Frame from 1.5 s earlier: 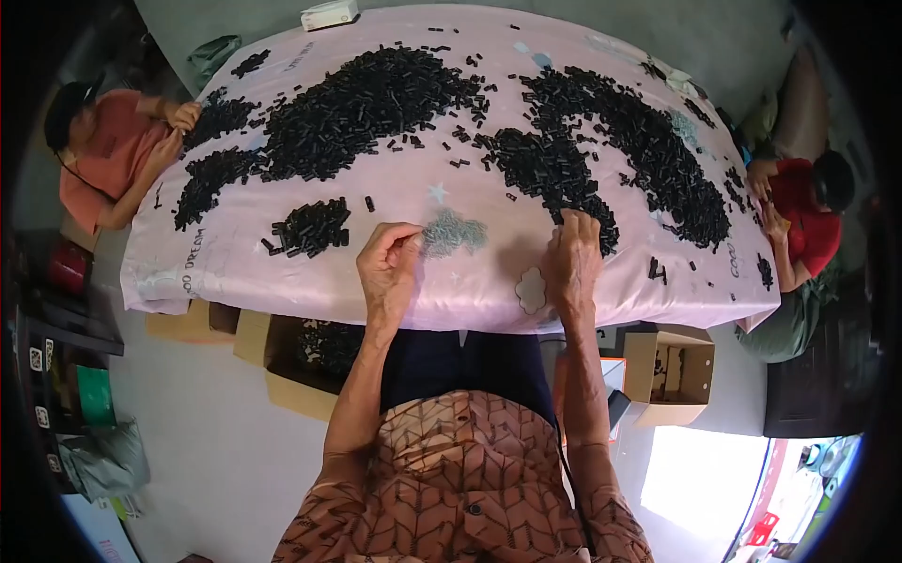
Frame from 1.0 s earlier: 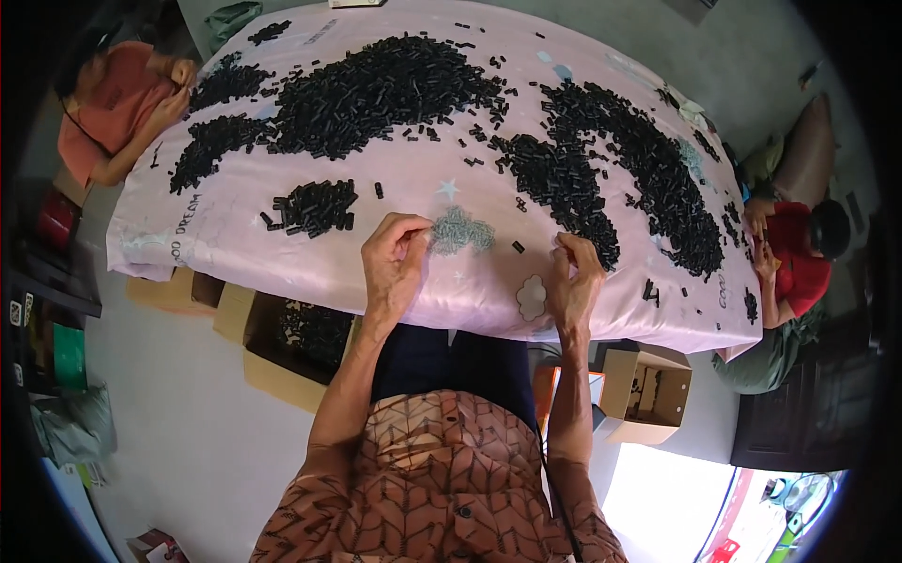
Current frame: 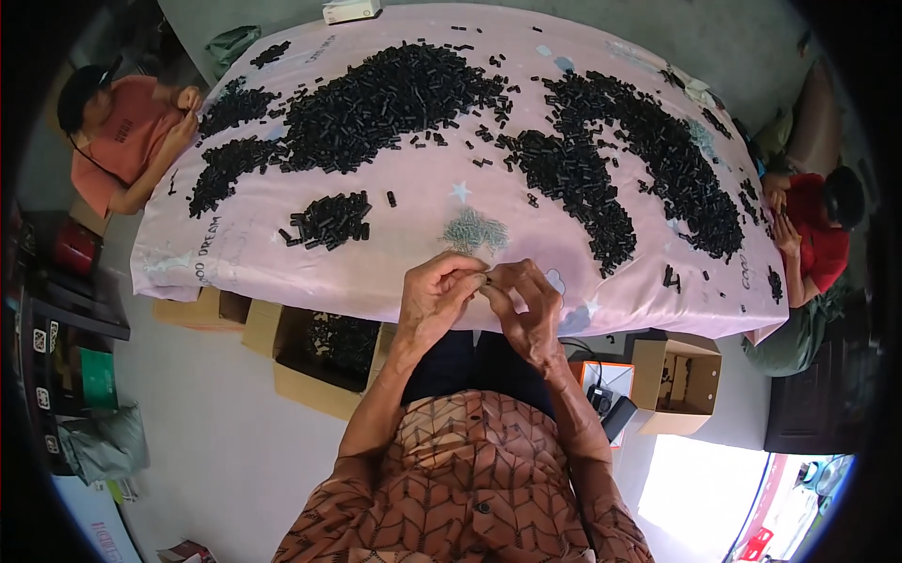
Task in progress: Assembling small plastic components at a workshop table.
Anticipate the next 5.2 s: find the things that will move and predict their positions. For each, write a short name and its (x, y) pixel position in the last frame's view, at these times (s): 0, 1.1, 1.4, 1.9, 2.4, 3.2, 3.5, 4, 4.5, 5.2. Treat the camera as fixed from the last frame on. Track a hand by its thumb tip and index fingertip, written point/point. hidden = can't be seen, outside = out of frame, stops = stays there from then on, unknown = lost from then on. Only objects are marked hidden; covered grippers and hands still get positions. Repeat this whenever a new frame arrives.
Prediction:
small black plastic housing: (486, 279) (450, 251) (457, 257) (476, 272) (482, 279) (449, 255) (451, 256) (453, 260) (454, 258) (471, 280)
small black plastic plunger: hidden hidden hidden hidden hidden hidden hidden (541, 221) (527, 242) (502, 282)
left hand: (478, 278)/(483, 268) (448, 260)/(447, 237) (452, 267)/(448, 236) (467, 281)/(466, 258) (470, 284)/(474, 270) (436, 264)/(444, 249) (442, 265)/(448, 250) (443, 267)/(449, 251) (441, 265)/(450, 251) (470, 293)/(476, 270)
right hand: (493, 292)/(495, 277) (522, 274)/(518, 259) (522, 278)/(518, 266) (498, 287)/(500, 278) (502, 292)/(500, 283) (539, 205)/(534, 198) (545, 212)/(543, 209) (560, 224)/(552, 216) (546, 229)/(540, 224) (507, 296)/(508, 280)

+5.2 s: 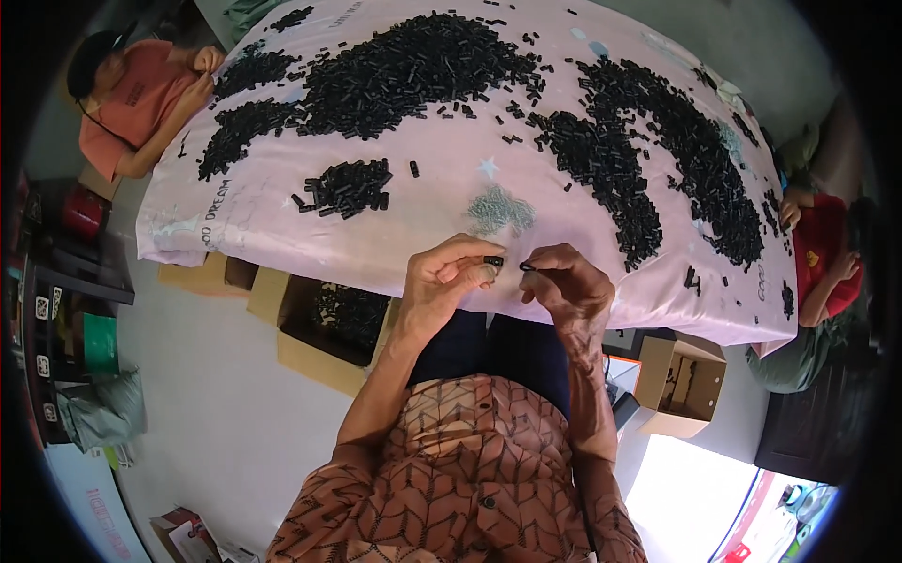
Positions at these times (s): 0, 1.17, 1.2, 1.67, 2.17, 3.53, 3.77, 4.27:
small black plastic housing: (493, 260) (507, 285) (507, 283) (508, 288) (509, 300) (506, 320) stops
small black plastic plunger: (527, 266) (519, 287) (519, 287) (519, 291) (515, 302) (506, 331) stops
left hand: (492, 274)/(500, 251) (503, 299)/(513, 278) (503, 300)/(512, 279) (503, 295)/(509, 278) (503, 302)/(507, 290) (497, 329)/(508, 284) (497, 333)/(514, 280) (500, 311)/(524, 272)
right hand: (530, 281)/(534, 265) (531, 292)/(526, 285) (531, 291)/(526, 286) (529, 295)/(527, 291) (521, 309)/(521, 304) (484, 348)/(516, 293) (478, 350)/(506, 306) (485, 338)/(510, 306)

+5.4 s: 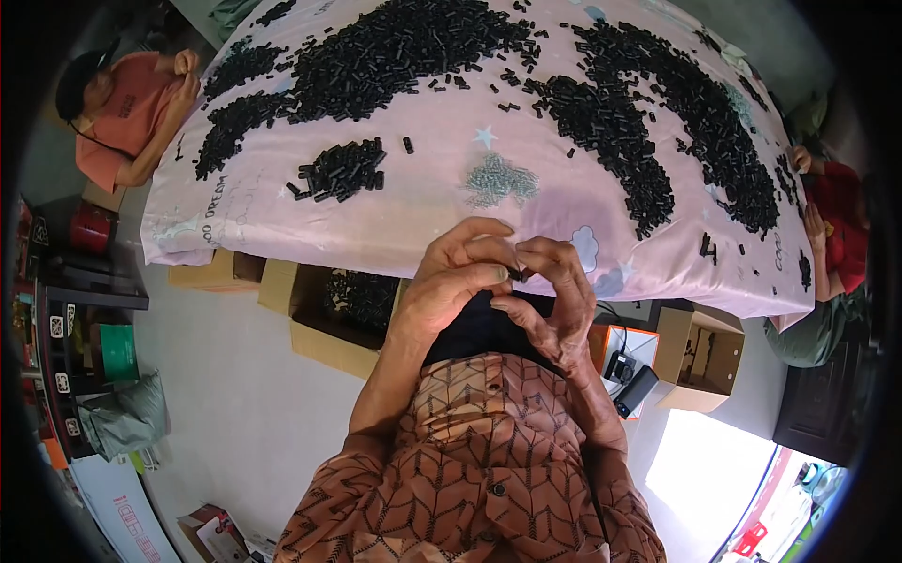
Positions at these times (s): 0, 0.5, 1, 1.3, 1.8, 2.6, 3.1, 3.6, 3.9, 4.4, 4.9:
small black plastic housing: (514, 274) (513, 267) (511, 269) (509, 271) (507, 278) (362, 183) hidden hidden hidden hidden hidden
left hand: (497, 276)/(507, 231) (500, 276)/(498, 234) (502, 280)/(508, 257) (499, 279)/(506, 258) (497, 283)/(505, 262) (361, 193)/(357, 185) (346, 164)/(339, 155) (418, 152)/(419, 145) (449, 165)/(452, 159) (464, 177)/(464, 171) (466, 179)/(468, 173)
right hand: (498, 298)/(519, 257) (525, 285)/(530, 271) (527, 284)/(527, 271) (517, 293)/(525, 277) (509, 298)/(520, 285) (611, 232)/(609, 232) (601, 229)/(605, 226) (599, 233)/(605, 229) (596, 235)/(598, 228) (603, 196)/(594, 182) (583, 145)/(566, 133)

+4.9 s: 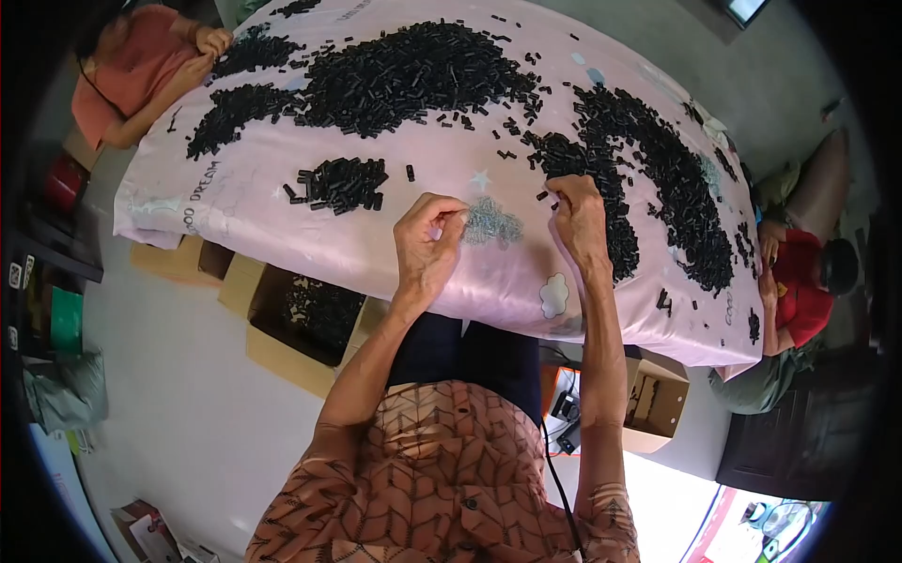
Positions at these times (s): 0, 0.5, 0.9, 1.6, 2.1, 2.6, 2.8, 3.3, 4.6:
small black plastic housing: (541, 196) (540, 202) (504, 241) (460, 222) (482, 236) (484, 237) (490, 237) (503, 240) (482, 240)
left hand: (461, 215)/(464, 210) (465, 219)/(469, 212) (496, 255)/(500, 231) (460, 230)/(459, 215) (474, 242)/(484, 229) (477, 243)/(489, 232) (481, 243)/(493, 234) (498, 249)/(504, 239) (479, 246)/(479, 237)
right hand: (567, 200)/(554, 187) (549, 210)/(541, 199) (509, 256)/(515, 243) (507, 253)/(517, 251) (522, 262)/(525, 253) (531, 260)/(532, 247) (530, 258)/(529, 245) (516, 253)/(513, 243) (535, 259)/(536, 253)

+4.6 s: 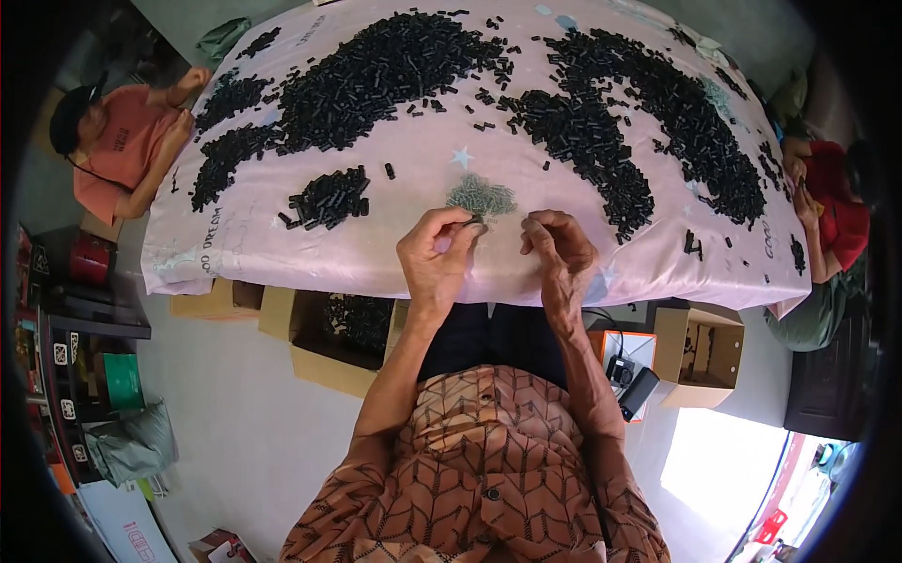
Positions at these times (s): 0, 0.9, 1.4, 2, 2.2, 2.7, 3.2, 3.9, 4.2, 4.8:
small black plastic housing: (475, 220) (484, 244) (497, 248) (433, 217) (430, 218) (440, 221) (468, 245) (487, 257) stops
small black plastic plunger: (547, 166) (547, 166) (547, 166) (547, 166) (548, 166) (532, 200) (494, 256) (506, 261) stops
left hand: (473, 226)/(469, 218) (477, 246)/(480, 233) (484, 253)/(484, 239) (423, 226)/(426, 215) (420, 225)/(422, 215) (431, 229)/(435, 214) (459, 254)/(463, 235) (483, 267)/(484, 250) stops
right hand: (534, 228)/(533, 221) (518, 253)/(522, 246) (514, 259)/(520, 249) (557, 194)/(559, 181) (556, 175)/(562, 165) (537, 207)/(531, 188) (497, 265)/(498, 251) (509, 272)/(513, 261) stops

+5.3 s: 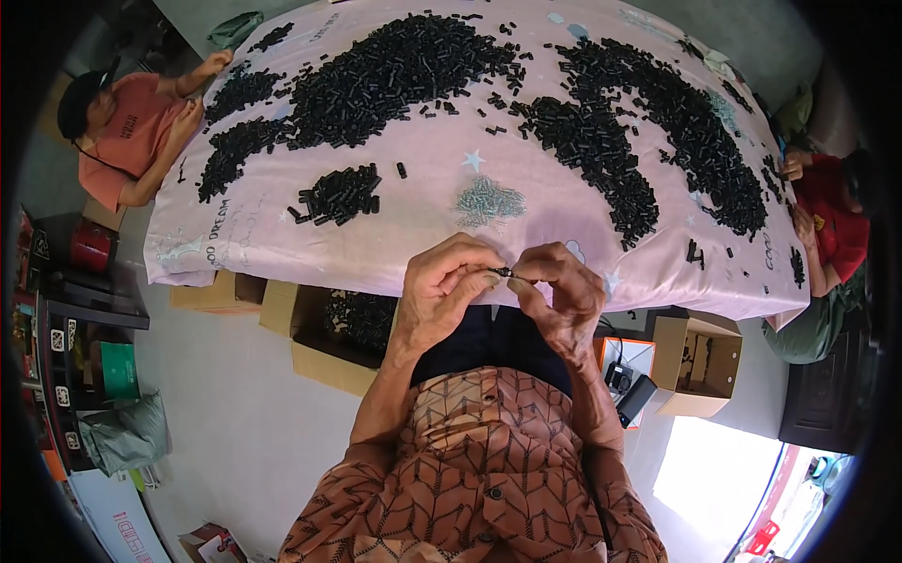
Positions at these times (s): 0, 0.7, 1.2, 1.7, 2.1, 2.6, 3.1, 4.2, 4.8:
small black plastic housing: (502, 272) (502, 278) (501, 271) (500, 294) (498, 300) (500, 299) (500, 295) hidden hidden
small black plastic plunger: (510, 274) (507, 279) (508, 280) (498, 306) (495, 310) (498, 309) (496, 304) hidden hidden
left hand: (491, 277)/(497, 263) (493, 278)/(497, 269) (495, 277)/(506, 256) (493, 296)/(509, 246) (490, 300)/(511, 252) (491, 302)/(511, 255) (487, 297)/(510, 251) (369, 184)/(369, 170) (450, 199)/(458, 188)
right hand: (515, 283)/(522, 272) (517, 292)/(517, 280) (508, 294)/(520, 280) (492, 317)/(506, 268) (490, 321)/(497, 275) (485, 316)/(499, 284) (494, 311)/(498, 280) (557, 229)/(560, 222) (597, 191)/(586, 155)

